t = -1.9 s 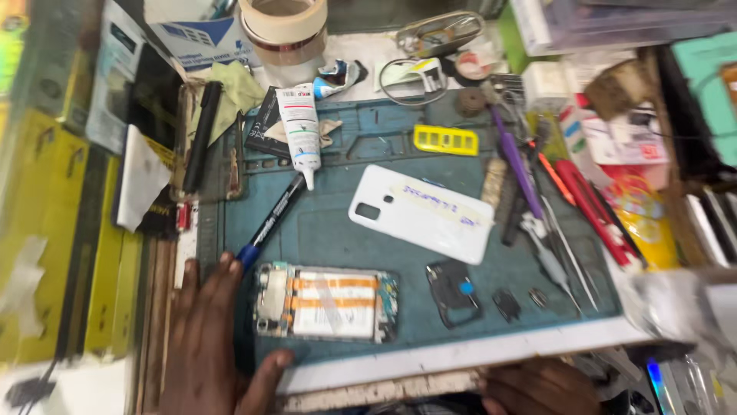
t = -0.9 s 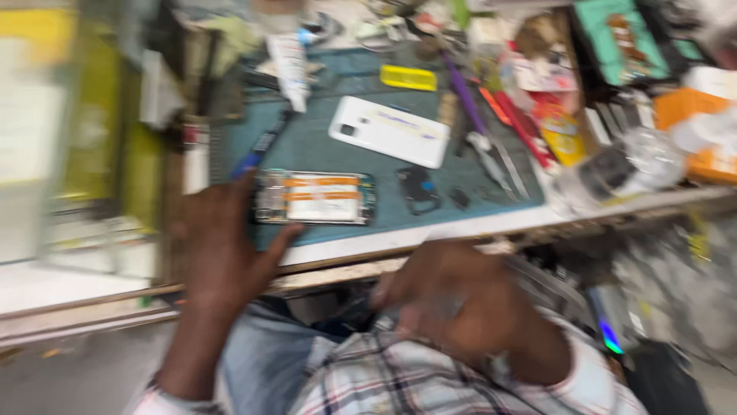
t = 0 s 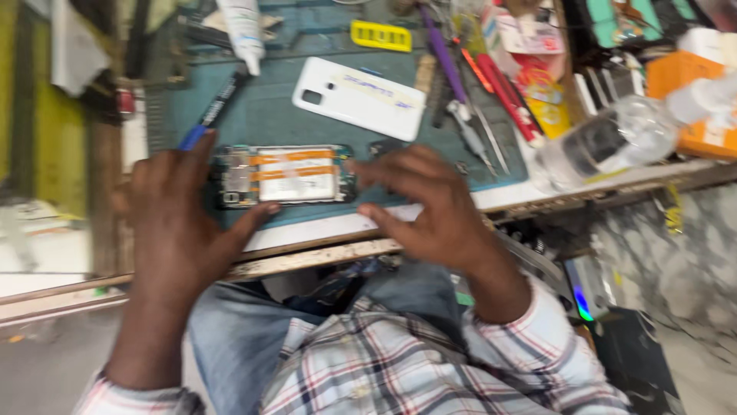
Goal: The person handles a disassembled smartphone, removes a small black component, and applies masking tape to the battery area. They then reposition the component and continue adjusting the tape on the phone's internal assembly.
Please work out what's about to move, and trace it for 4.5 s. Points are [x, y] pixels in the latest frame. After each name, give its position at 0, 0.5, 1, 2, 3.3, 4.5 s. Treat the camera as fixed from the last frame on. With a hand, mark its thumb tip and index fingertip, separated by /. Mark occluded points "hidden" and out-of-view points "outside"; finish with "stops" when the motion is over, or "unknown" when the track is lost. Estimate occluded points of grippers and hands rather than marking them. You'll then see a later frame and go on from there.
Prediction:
opened smartphone with exposed battery: [284, 175] [293, 181] [287, 181] [277, 199] [290, 193] [340, 282]
left hand: [273, 214]/[204, 136] [289, 217]/[222, 132] [283, 221]/[203, 124] [245, 193]/[168, 114] [297, 191]/[283, 168] [353, 288]/[356, 245]
right hand: [362, 214]/[354, 166] [349, 225]/[331, 128] [345, 221]/[328, 130] [326, 188]/[317, 151] [386, 210]/[367, 198] [382, 262]/[365, 250]

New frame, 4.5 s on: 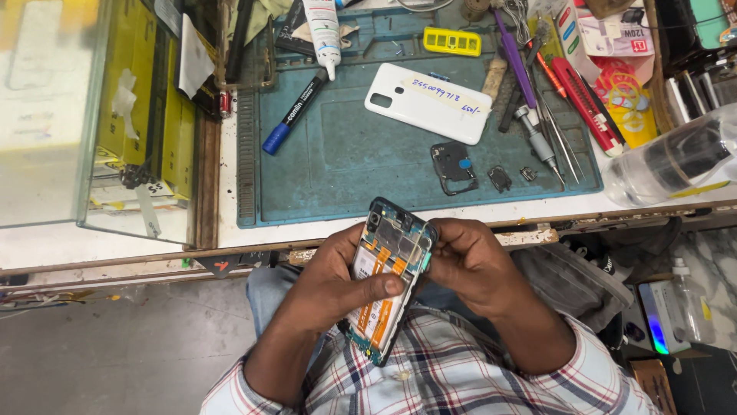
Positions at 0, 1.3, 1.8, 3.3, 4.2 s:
opened smartphone with exposed battery: [387, 280] [369, 260] [335, 239] [359, 222] [332, 197]
small yellowish rubber band: hidden [399, 328] [491, 230] [501, 172] [501, 172]
left hand: [399, 286]/[405, 246] [384, 248]/[378, 226] [345, 221]/[338, 208] [360, 232]/[345, 208] [326, 226]/[315, 201]
right hand: [430, 265]/[414, 253] [404, 318]/[415, 316] [500, 229]/[510, 224] [413, 276]/[401, 281] [457, 201]/[486, 180]

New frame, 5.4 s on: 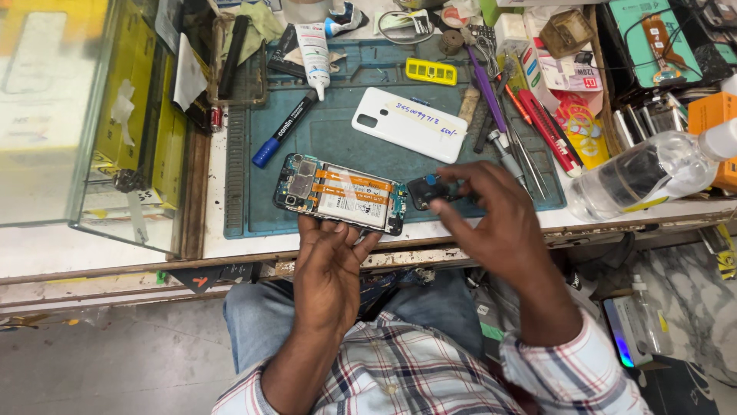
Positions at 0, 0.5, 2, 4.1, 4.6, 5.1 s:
opened smartphone with exposed battery: [341, 195] [352, 196] [337, 186] [374, 184] stops
left hand: [340, 231]/[326, 206] [353, 242]/[330, 200] [282, 210]/[268, 175] [286, 187]/[285, 169] [270, 187]/[271, 170] [266, 191]/[270, 174]
right hand: [434, 210]/[442, 169] [389, 246]/[404, 154] [382, 223]/[382, 126] unknown

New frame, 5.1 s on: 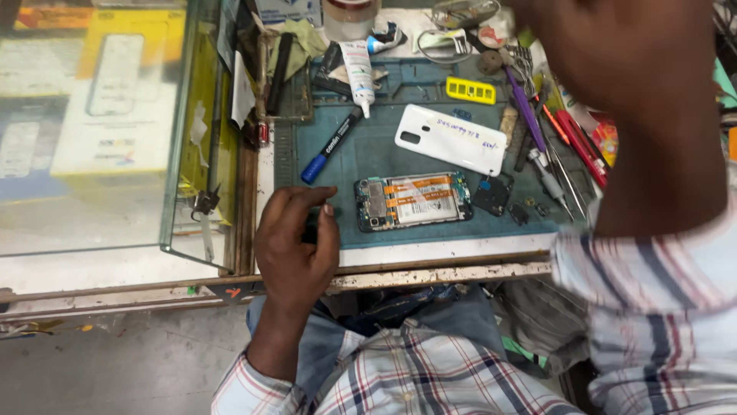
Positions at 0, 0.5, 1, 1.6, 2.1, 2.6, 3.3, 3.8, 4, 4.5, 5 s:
black plastic component with blue sticker: [492, 194] [492, 194] [492, 194] [492, 194] [492, 194] [492, 194] [495, 198] [495, 225] [480, 246] [438, 285] [437, 301]
cream masking tape roll: hidden [401, 355] [408, 353] [412, 352] [413, 350] [422, 347] [409, 346] [406, 348] [418, 348] [427, 352] [421, 375]
left hand: [326, 210]/[331, 193] [405, 401]/[391, 378] [382, 359]/[396, 358] [390, 355]/[404, 356] [404, 357]/[410, 355] [407, 365]/[419, 350] [403, 366]/[412, 351] [412, 343]/[410, 340] [420, 321]/[423, 319] [435, 307]/[438, 302] [405, 289]/[432, 305]

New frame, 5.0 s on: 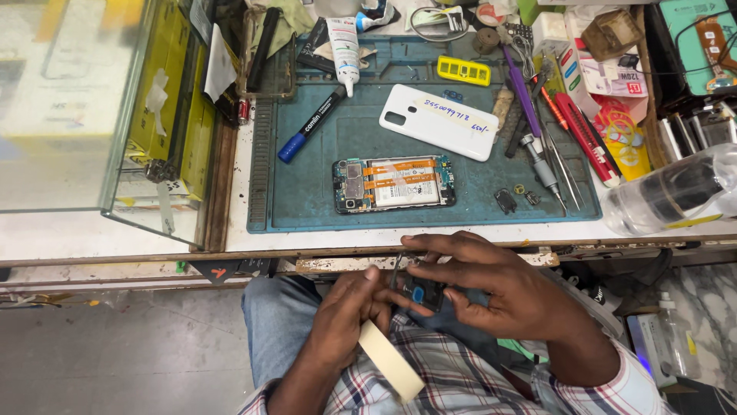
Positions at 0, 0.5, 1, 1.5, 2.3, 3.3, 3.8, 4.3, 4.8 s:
black plastic component with blue sticker: [417, 287] [404, 267] [381, 253] [338, 190] [337, 190] [423, 180] [499, 160] [488, 157] [487, 158]
cream masking tape roll: [389, 360] [391, 351] [386, 350] [371, 362] [367, 352] [374, 355] [379, 356] [374, 346] [372, 346]
left hand: [377, 272]/[405, 290] [378, 280]/[402, 293] [376, 284]/[389, 287] [365, 301]/[382, 289] [360, 301]/[377, 292] [368, 304]/[381, 295] [383, 325]/[389, 319] [384, 335]/[375, 340] [374, 347]/[371, 346]
right hand: [449, 300]/[412, 267] [429, 271]/[427, 244] [388, 293]/[392, 228] [356, 225]/[343, 149] [363, 220]/[346, 140] [436, 217]/[448, 144] [498, 195]/[533, 119] [488, 193]/[515, 116] [488, 195]/[509, 124]

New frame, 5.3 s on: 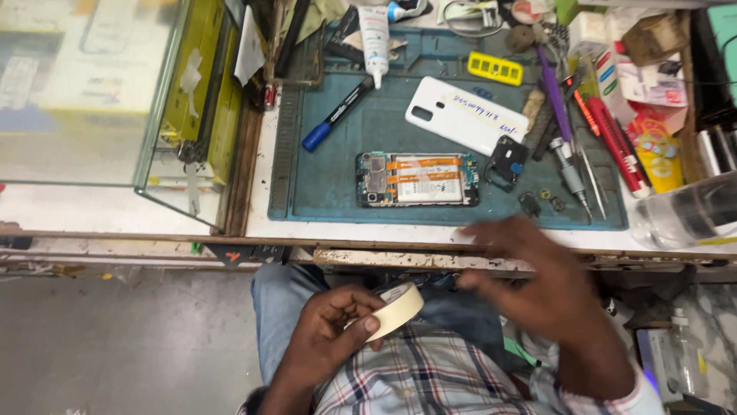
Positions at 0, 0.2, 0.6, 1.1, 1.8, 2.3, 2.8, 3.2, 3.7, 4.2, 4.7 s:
cream masking tape roll: [390, 311] [392, 314] [397, 299] [405, 291] [388, 295] [378, 291] [380, 302] [380, 311] [385, 315] [371, 318] [398, 310]
left hand: [377, 322]/[384, 312] [380, 320]/[390, 309] [376, 320]/[390, 307] [381, 310]/[396, 291] [401, 341]/[402, 299] [401, 339]/[405, 292] [401, 349]/[396, 321] [398, 362]/[392, 334] [391, 352]/[381, 344] [387, 348]/[375, 341] [393, 360]/[391, 331]
right hand: [467, 279]/[468, 229] [417, 329]/[407, 289] [431, 307]/[424, 263] [431, 291]/[425, 255] [420, 317]/[422, 288] [423, 313]/[424, 301] [424, 331]/[433, 323] [420, 325]/[432, 316] [437, 306]/[450, 299] [438, 310]/[448, 302] [448, 282]/[458, 268]

